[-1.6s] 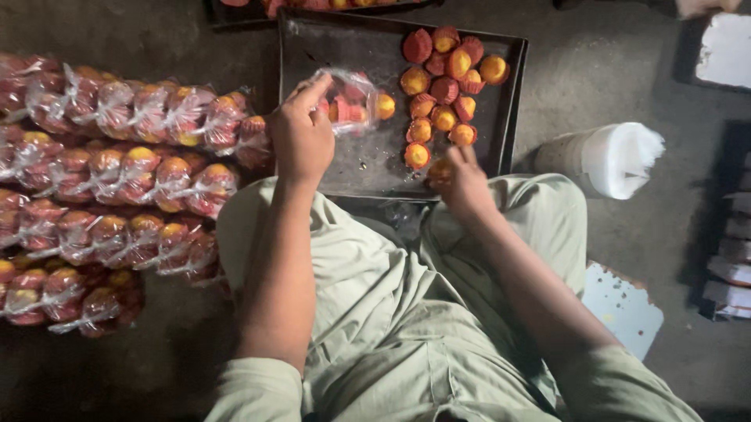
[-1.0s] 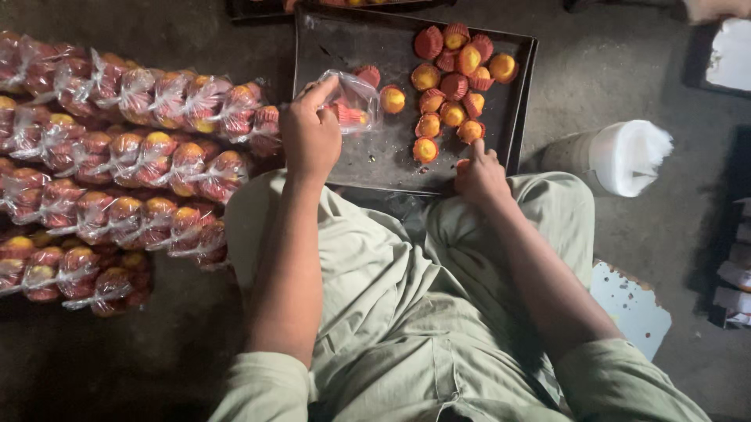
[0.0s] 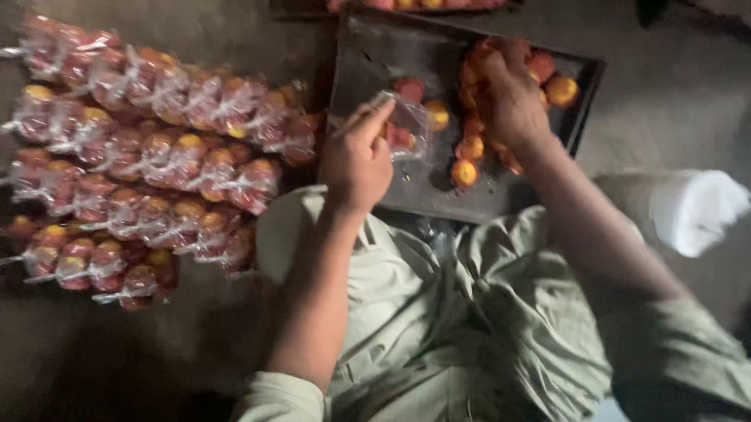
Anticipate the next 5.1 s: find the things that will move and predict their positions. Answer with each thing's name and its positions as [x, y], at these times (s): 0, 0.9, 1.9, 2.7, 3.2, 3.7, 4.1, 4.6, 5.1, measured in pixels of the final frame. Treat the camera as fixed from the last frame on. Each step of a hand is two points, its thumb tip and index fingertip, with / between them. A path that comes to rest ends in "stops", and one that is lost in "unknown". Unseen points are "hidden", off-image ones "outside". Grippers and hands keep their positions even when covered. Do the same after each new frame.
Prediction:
clear plastic bag of cupcakes: [399, 127] [431, 152] [544, 280] [560, 289] [457, 310] [571, 255] [587, 277] [579, 275] [508, 311]
handful of cupcakes in red liners: [481, 64] [472, 163] hidden hidden hidden hidden hidden hidden hidden
left hand: [372, 133]/[387, 98] [438, 160]/[456, 128] [665, 385]/[683, 389] [571, 309]/[565, 294] [454, 332]/[452, 338] [553, 302]/[558, 290] [601, 338]/[645, 294] [588, 330]/[642, 304] [522, 353]/[529, 343]
right hand: [484, 93]/[485, 65] [474, 184]/[495, 159] [560, 309]/[561, 292] [593, 324]/[608, 315] [504, 363]/[484, 353] [558, 318]/[583, 289] [630, 313]/[647, 302] [603, 340]/[598, 317] [562, 345]/[558, 329]

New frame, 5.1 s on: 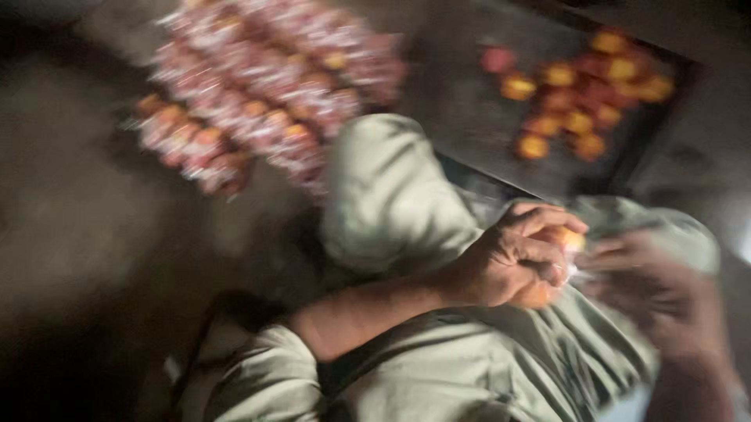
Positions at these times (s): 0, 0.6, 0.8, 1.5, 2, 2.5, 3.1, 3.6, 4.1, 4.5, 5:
clear plastic bag of cupcakes: [552, 260] [243, 183] [242, 178] [275, 197] [265, 200] [251, 186] [242, 173] [252, 182] stops
clear plastic bag of cupcakes: hidden hidden hidden hidden hidden hidden hidden [501, 237] [501, 201] [504, 195] [516, 185]
left hand: [561, 280]/[570, 273] [219, 178]/[227, 181] [208, 168]/[196, 171] [503, 207]/[512, 196] [283, 167]/[277, 153] [250, 195]/[232, 190] [256, 170]/[231, 156] [488, 162]/[486, 169] [501, 174]/[507, 166] [504, 161]/[504, 156] [498, 153]/[488, 162]
right hand: [601, 298]/[601, 280] [514, 253]/[514, 245] [537, 238]/[532, 229] [507, 202]/[503, 189] [484, 222]/[479, 209] [478, 226]/[475, 211] [505, 206]/[503, 202] [522, 212]/[527, 204] [542, 194]/[537, 190] [534, 198]/[536, 192] [552, 204]/[553, 195]

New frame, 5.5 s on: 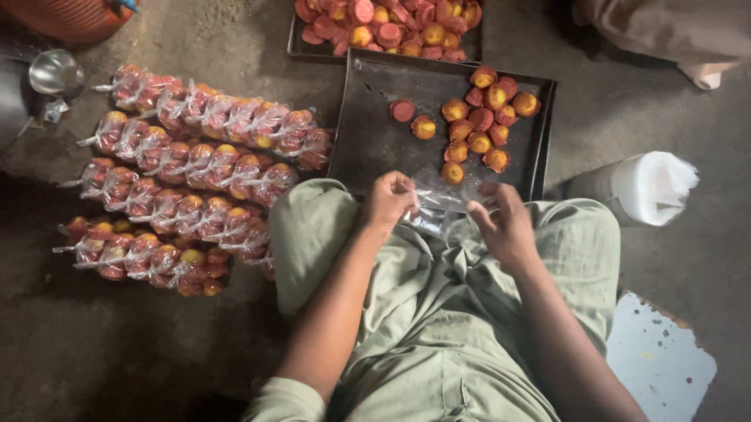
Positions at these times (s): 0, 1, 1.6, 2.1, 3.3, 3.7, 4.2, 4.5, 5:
clear plastic bag of cupcakes: [437, 209] [473, 233] [446, 186] [373, 77] [361, 127] [449, 143] [431, 157] [434, 182] [480, 240]
handful of cupcakes in red liners: hidden hidden hidden [487, 106] [433, 152] [478, 186] [472, 194] [522, 203] hidden
cupcake in red liner: [402, 110] [402, 110] [402, 110] [403, 115] [383, 170] [453, 198] hidden hidden hidden
cupcake in red liner: [424, 128] [424, 128] [424, 128] [424, 128] [387, 180] hidden hidden hidden hidden
left hand: [417, 192]/[412, 190] [461, 232]/[455, 223] [419, 164]/[414, 158] [404, 120]/[386, 88] [393, 177]/[391, 149] [458, 188]/[466, 170] [451, 194]/[458, 179] [430, 183]/[429, 181] [496, 213]/[513, 202]
right hand: [468, 207]/[478, 194] [486, 214]/[493, 200] [478, 213]/[466, 176] [476, 116]/[490, 98] [421, 171]/[433, 145] [475, 199]/[495, 165] [453, 213]/[487, 179] [497, 215]/[537, 183] [472, 221]/[465, 201]

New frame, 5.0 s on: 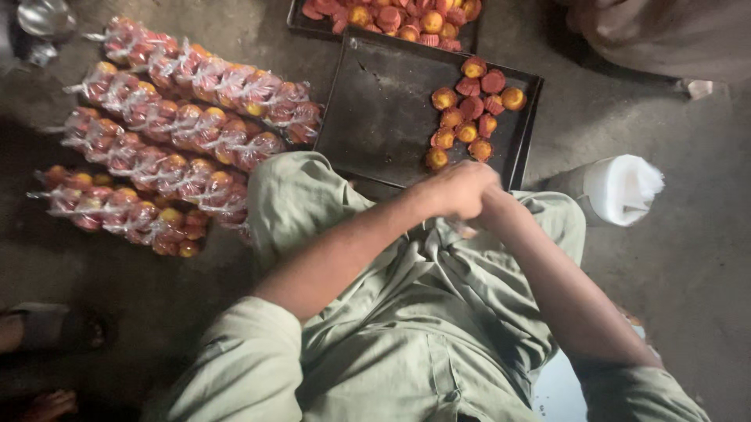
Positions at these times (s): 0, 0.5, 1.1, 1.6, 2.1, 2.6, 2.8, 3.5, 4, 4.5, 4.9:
clear plastic bag of cupcakes: [452, 223] [434, 186] [390, 102] [395, 113] [394, 113] [409, 124] [420, 155] [507, 250] [513, 232] [460, 248] [436, 265]
handful of cupcakes in red liners: [476, 88] [476, 88] [473, 94] [486, 92] [477, 90] [462, 103] hidden hidden hidden hidden hidden
left hand: [469, 198]/[486, 190] [429, 170]/[443, 154] [371, 107]/[380, 76] [375, 114]/[384, 83] [380, 112]/[385, 80] [407, 119]/[413, 99] [415, 144]/[430, 123] [592, 319]/[598, 319] [537, 280]/[537, 274] [446, 258]/[445, 249] [411, 265]/[420, 272]
right hand: [447, 204]/[443, 185] [457, 191]/[443, 176] [471, 120]/[481, 103] [482, 112]/[499, 89] [463, 111]/[496, 79] [447, 127]/[479, 90] [423, 169]/[415, 144] [524, 278]/[523, 255] [538, 324]/[538, 302] [482, 277]/[478, 252] [475, 280]/[470, 257]

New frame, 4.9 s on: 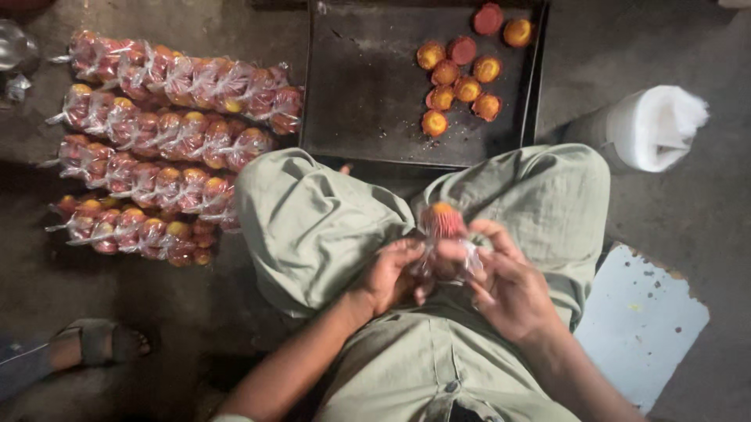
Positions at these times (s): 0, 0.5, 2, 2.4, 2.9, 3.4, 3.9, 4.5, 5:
clear plastic bag of cupcakes: [446, 240] [515, 201] [179, 268] [214, 247] [210, 255] stops
clear plastic bag: hidden hidden hidden hidden hidden hidden hidden [378, 148] [349, 99]
left hand: [418, 246]/[429, 252] [565, 243]/[568, 219] [125, 276]/[141, 273] [158, 238]/[155, 243] [380, 181]/[377, 165] [386, 193]/[380, 186] [389, 190]/[383, 181] [339, 140]/[334, 135] [334, 122]/[325, 118]
right hand: [486, 257]/[479, 232] [559, 238]/[574, 210] [437, 204]/[433, 195] [444, 189]/[441, 174] [436, 192]/[442, 183] [629, 112]/[646, 103] [694, 136]/[701, 164] [461, 193]/[467, 195] [379, 200]/[395, 198]

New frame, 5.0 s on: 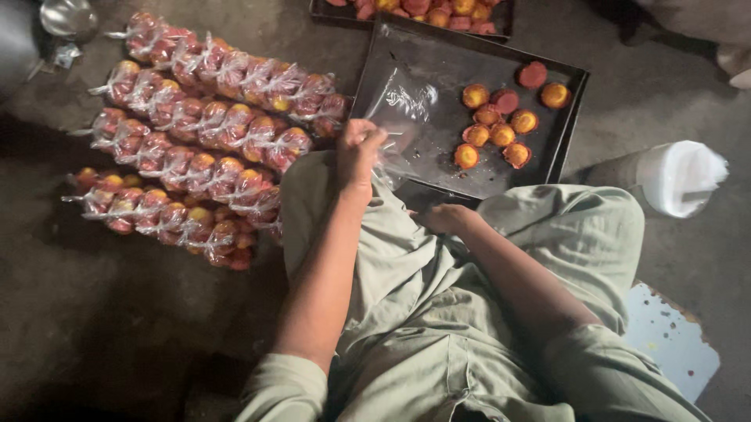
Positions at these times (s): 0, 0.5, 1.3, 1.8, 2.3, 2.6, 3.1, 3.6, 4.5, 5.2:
clear plastic bag: [399, 115] [481, 195] [467, 198] [466, 208] [446, 138] [445, 117] [421, 103] [452, 104] [481, 128] [467, 121]
handful of cupcakes in red liners: [493, 125] [493, 125] [493, 125] [493, 125] [493, 125] [491, 131] [482, 126] [517, 154] [507, 170] [497, 163]
cupcake in red liner: [466, 156] [466, 156] [466, 156] [466, 156] [466, 156] [463, 159] [428, 140] [449, 160] [478, 167] [472, 168]
left hand: [382, 134]/[373, 129] [455, 202]/[457, 183] [459, 191]/[441, 189] [466, 202]/[474, 182] [433, 160]/[423, 135] [469, 162]/[436, 121] [438, 139]/[422, 121] [453, 135]/[452, 133] [474, 157]/[479, 156] [474, 153]/[477, 149]
right hand: [405, 214]/[417, 215] [515, 174]/[515, 169] [474, 214]/[476, 206] [487, 214]/[488, 209] [495, 159]/[496, 145] [495, 134]/[505, 108] [468, 142]/[473, 120] [509, 147]/[529, 133] [487, 175]/[494, 159] [484, 167]/[507, 149]

